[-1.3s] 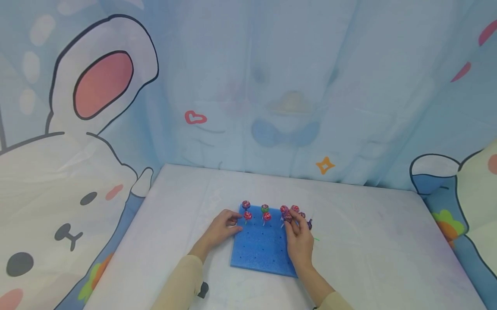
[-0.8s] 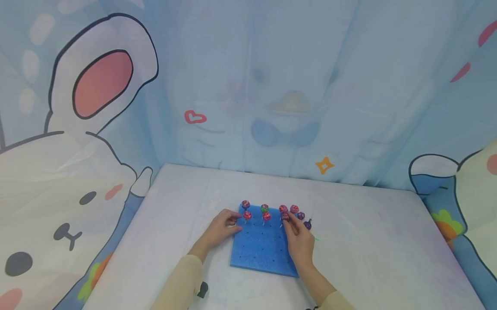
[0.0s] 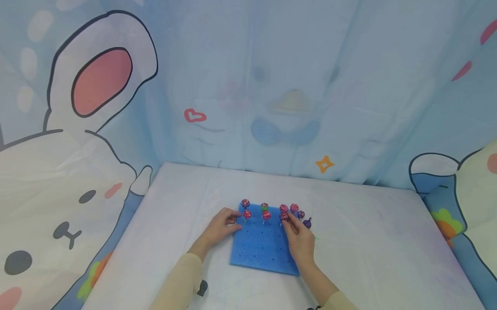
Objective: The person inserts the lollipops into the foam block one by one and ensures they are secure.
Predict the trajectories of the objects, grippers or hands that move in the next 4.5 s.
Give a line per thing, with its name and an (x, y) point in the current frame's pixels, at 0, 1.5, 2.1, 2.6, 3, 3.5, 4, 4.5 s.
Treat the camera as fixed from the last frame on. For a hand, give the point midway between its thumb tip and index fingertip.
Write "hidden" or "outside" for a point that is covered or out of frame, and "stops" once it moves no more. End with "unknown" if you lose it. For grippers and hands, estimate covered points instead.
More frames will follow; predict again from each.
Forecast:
right hand: (298, 216) (329, 217) (326, 216) (318, 221) (316, 228) stops

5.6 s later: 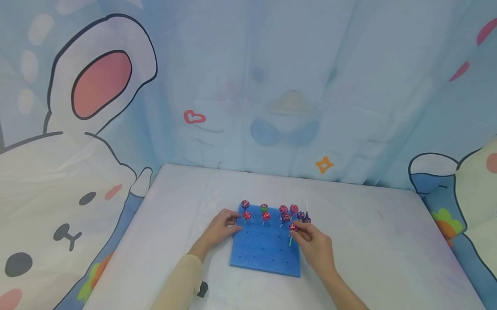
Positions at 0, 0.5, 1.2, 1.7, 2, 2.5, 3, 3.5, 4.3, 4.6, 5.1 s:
red and purple lollipop with green stick: (293, 228) (265, 226) (254, 221) stops
right hand: (305, 226) (278, 224) (267, 218) (264, 221) (263, 221) (263, 221) (265, 222) (276, 226) (319, 222) (323, 221) (323, 219)

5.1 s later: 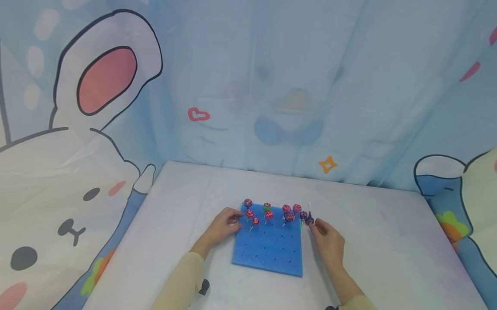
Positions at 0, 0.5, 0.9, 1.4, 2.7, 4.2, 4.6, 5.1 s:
dark purple lollipop with white stick: (310, 221) (309, 220) (310, 220) (310, 219) (315, 215) (288, 223) (287, 225) (285, 229)
right hand: (326, 220) (324, 218) (323, 217) (323, 217) (328, 214) (301, 222) (300, 224) (298, 226)

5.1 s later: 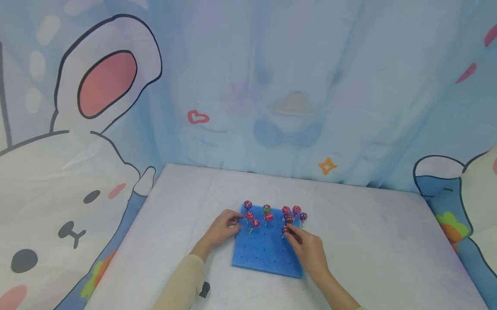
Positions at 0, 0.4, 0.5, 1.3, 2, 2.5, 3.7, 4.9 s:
right hand: (298, 227) (297, 228) (297, 228) (298, 227) (313, 223) (325, 210) (317, 213) (320, 212)

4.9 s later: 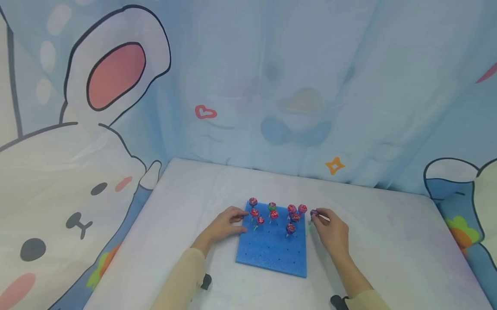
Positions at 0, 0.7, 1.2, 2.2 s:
red and purple lollipop with green stick: (314, 214) (309, 226) (304, 233) (303, 243)
right hand: (326, 212) (321, 224) (317, 231) (314, 241)

